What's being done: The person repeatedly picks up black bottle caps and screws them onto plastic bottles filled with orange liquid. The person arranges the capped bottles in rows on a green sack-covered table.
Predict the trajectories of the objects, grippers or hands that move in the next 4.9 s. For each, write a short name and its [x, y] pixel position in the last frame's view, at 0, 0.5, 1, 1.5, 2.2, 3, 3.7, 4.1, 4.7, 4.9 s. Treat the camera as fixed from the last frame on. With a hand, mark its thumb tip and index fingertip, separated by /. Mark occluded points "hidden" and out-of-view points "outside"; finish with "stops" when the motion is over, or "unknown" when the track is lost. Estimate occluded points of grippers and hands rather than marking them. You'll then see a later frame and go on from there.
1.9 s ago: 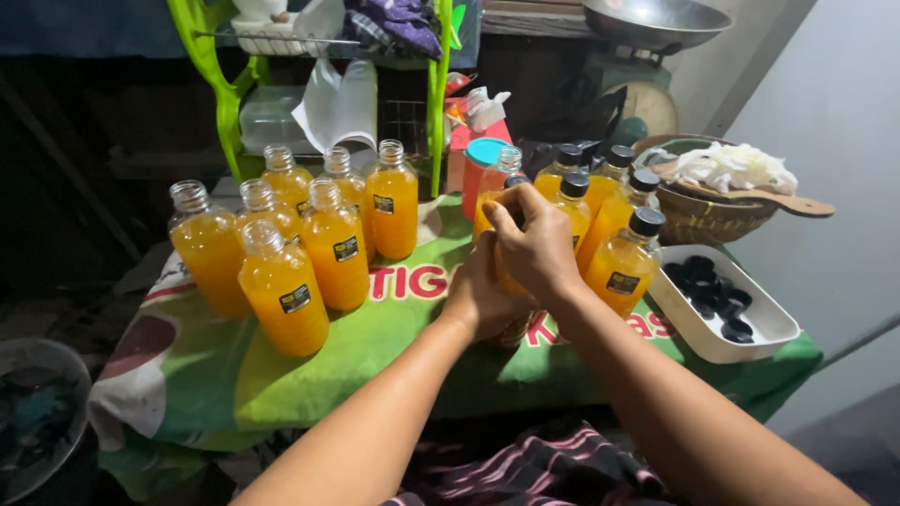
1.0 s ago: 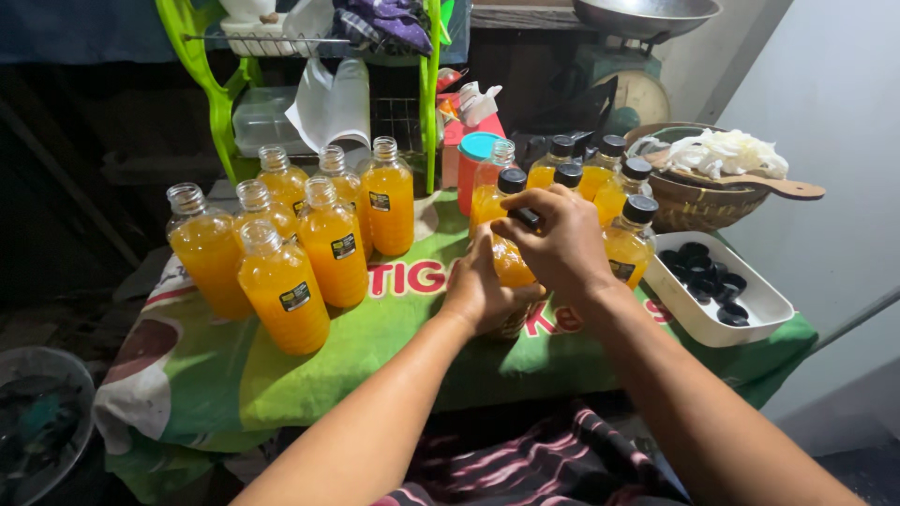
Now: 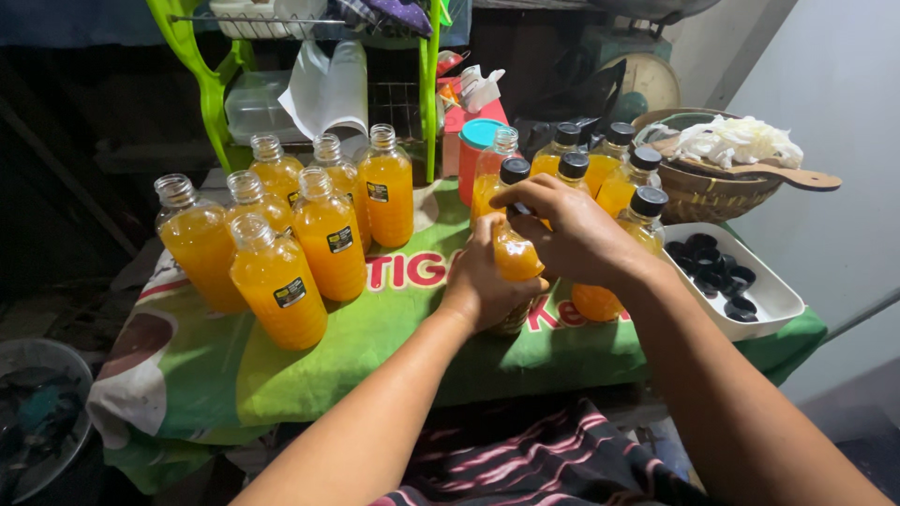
right hand: [509, 222]/[497, 200] [495, 212]/[493, 215] [506, 229]/[499, 195] [514, 220]/[520, 198] [509, 223]/[517, 207] [511, 223]/[503, 205] [507, 213]/[507, 199] [495, 221]/[518, 206] [514, 222]/[509, 203] [513, 216]/[517, 205]

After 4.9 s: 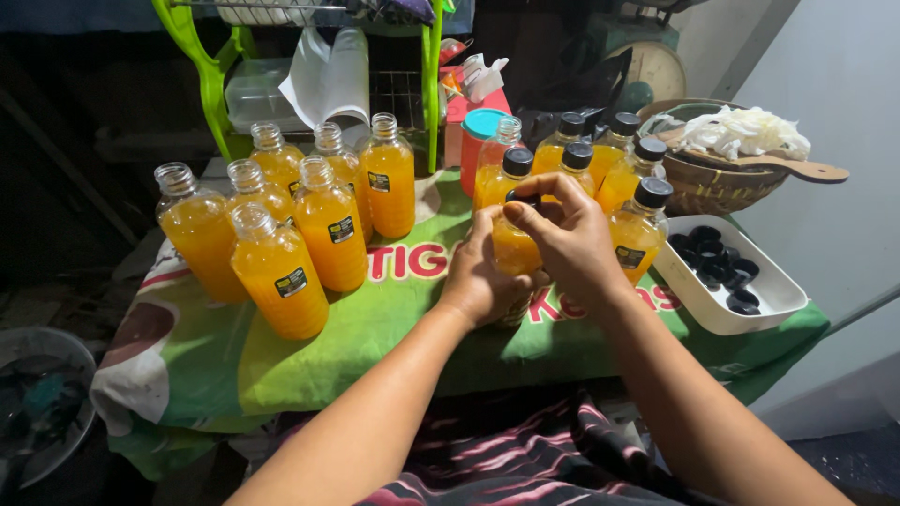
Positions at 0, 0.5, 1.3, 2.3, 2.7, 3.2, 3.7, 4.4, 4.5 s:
left hand: [545, 274]/[507, 210] [543, 281]/[501, 211] [539, 274]/[501, 211] [539, 277]/[494, 207] [537, 277]/[499, 208] [542, 281]/[487, 208] [546, 278]/[502, 209] stops
right hand: [512, 205]/[516, 194] [526, 193]/[511, 195] [511, 215]/[519, 194] [528, 215]/[495, 196] [520, 214]/[490, 198] [495, 211]/[520, 203] [510, 229]/[510, 188] [503, 221]/[519, 199] [499, 224]/[515, 201]

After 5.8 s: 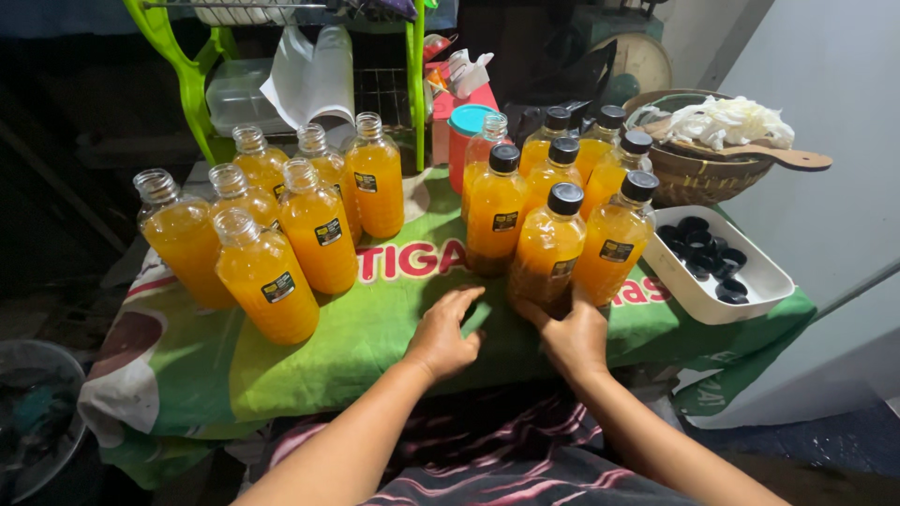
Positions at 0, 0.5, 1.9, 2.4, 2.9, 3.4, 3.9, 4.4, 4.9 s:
plastic bottle of orange liquid: [266, 282] [266, 282] [266, 282] [266, 282] [266, 282] [262, 276] [370, 271] [444, 255] [442, 257]
black bottle cap: hidden hidden hidden [568, 267] [492, 304] [491, 307] [478, 256] [461, 186] [440, 196]
left hand: [480, 335]/[481, 287] [483, 335]/[483, 303] [484, 339]/[486, 310] [466, 346]/[465, 324] [335, 322]/[272, 333] [315, 292]/[237, 280] [408, 298]/[356, 273] [474, 296]/[430, 247] [470, 300]/[425, 251]
right hand: [520, 303]/[551, 286] [520, 289]/[557, 288] [669, 255]/[690, 258] [547, 277]/[568, 248] [470, 313]/[484, 284] [471, 321]/[487, 288] [480, 302]/[483, 280] [458, 198]/[453, 173] [441, 207]/[428, 176]

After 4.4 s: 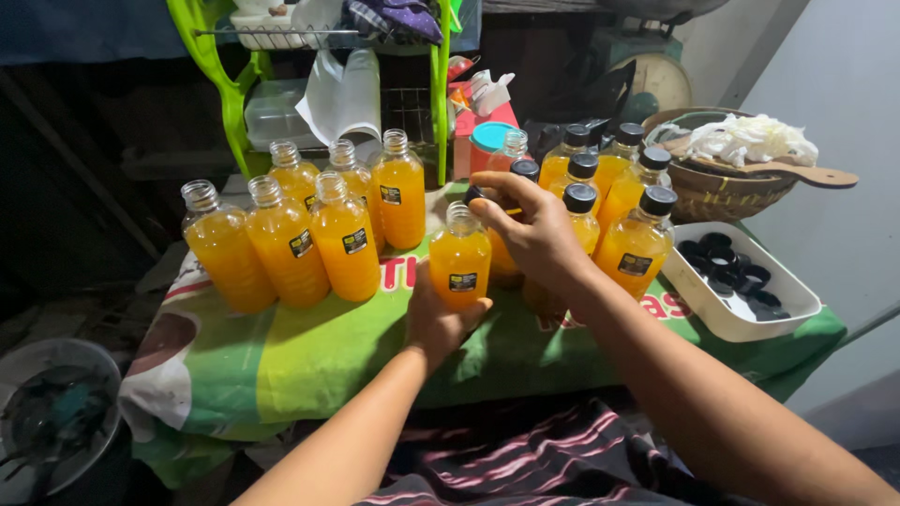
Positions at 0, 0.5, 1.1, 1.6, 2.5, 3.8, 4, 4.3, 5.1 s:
black bottle cap: [477, 197] [457, 206] [460, 205] [460, 202] [463, 195] [468, 207] [466, 210] [458, 209] [456, 208]
right hand: [473, 208]/[470, 184] [457, 216]/[446, 186] [442, 218]/[473, 200] [454, 216]/[466, 191] [473, 210]/[439, 182] [460, 252]/[485, 188] [467, 248]/[490, 204] [466, 228]/[475, 188] [443, 231]/[459, 184]

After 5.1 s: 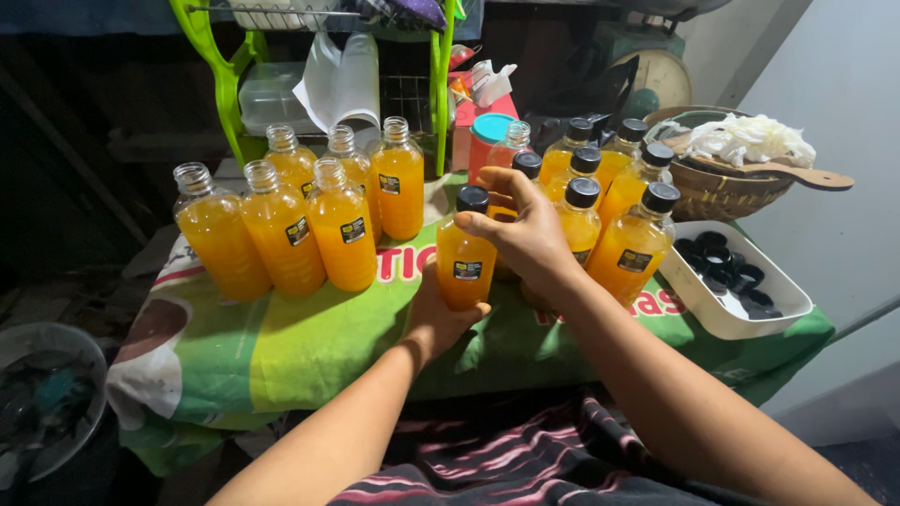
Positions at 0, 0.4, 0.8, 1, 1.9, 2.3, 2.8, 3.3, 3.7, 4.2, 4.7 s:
black bottle cap: [582, 193] [582, 193] [582, 193] [582, 193] [582, 193] [582, 193] [582, 193] [582, 193] [595, 191] [602, 179] [603, 182]
plastic bottle of orange liquid: [465, 256] [466, 259] [466, 258] [469, 257] [515, 253] [515, 252] [514, 244] [515, 239] [515, 239] [515, 239] [526, 242]
black bottle cap: [472, 198] [473, 200] [473, 201] [476, 201] [529, 199] [528, 197] [528, 190] [528, 184] [528, 185] [528, 185] [543, 186]
left hand: [487, 308]/[449, 256] [486, 311]/[455, 261] [486, 315]/[465, 268] [474, 319]/[459, 261] [510, 321]/[475, 257] [510, 318]/[476, 256] [504, 308]/[473, 244] [505, 303]/[469, 243] [507, 311]/[471, 250] [506, 315]/[479, 253] [511, 305]/[484, 252]
right hand: [459, 220]/[476, 174] [460, 209]/[467, 184] [460, 230]/[475, 196] [467, 256]/[491, 218] [521, 307]/[534, 301] [520, 304]/[531, 304] [517, 297]/[529, 302] [519, 291]/[528, 297] [547, 284]/[538, 309] [556, 277]/[550, 300] [594, 301]/[584, 307]

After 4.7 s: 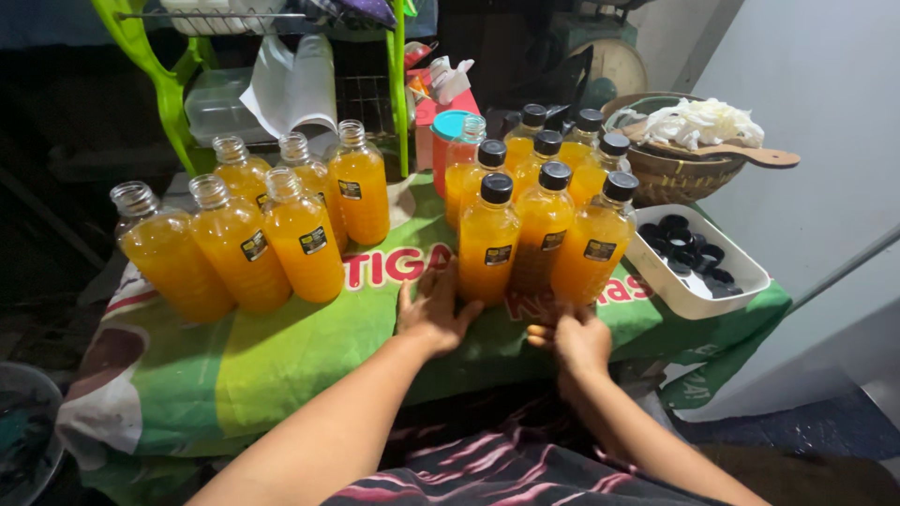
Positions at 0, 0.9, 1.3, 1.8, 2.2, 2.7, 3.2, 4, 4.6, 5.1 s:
plastic bottle of orange liquid: [301, 239] [301, 239] [301, 239] [301, 239] [301, 239] [301, 239] [313, 246] [329, 232] [402, 257] [427, 277]
black bottle cap: hidden hidden hidden hidden hidden [651, 221] [430, 338] [441, 334] [449, 331] [497, 197]
left hand: [479, 307]/[448, 255] [486, 324]/[449, 264] [485, 325]/[450, 265] [484, 326]/[446, 266] [471, 340]/[448, 280] [351, 303]/[289, 286] [361, 302]/[300, 288] [368, 264]/[309, 258] [425, 301]/[388, 270] [455, 329]/[407, 280]
right hand: [561, 296]/[552, 302] [611, 292]/[602, 298] [707, 269]/[722, 267] [715, 282]/[707, 271] [716, 281]/[710, 270] [672, 227]/[661, 203] [431, 341]/[411, 330] [427, 347]/[413, 339] [446, 344]/[437, 315] [478, 214]/[489, 168]

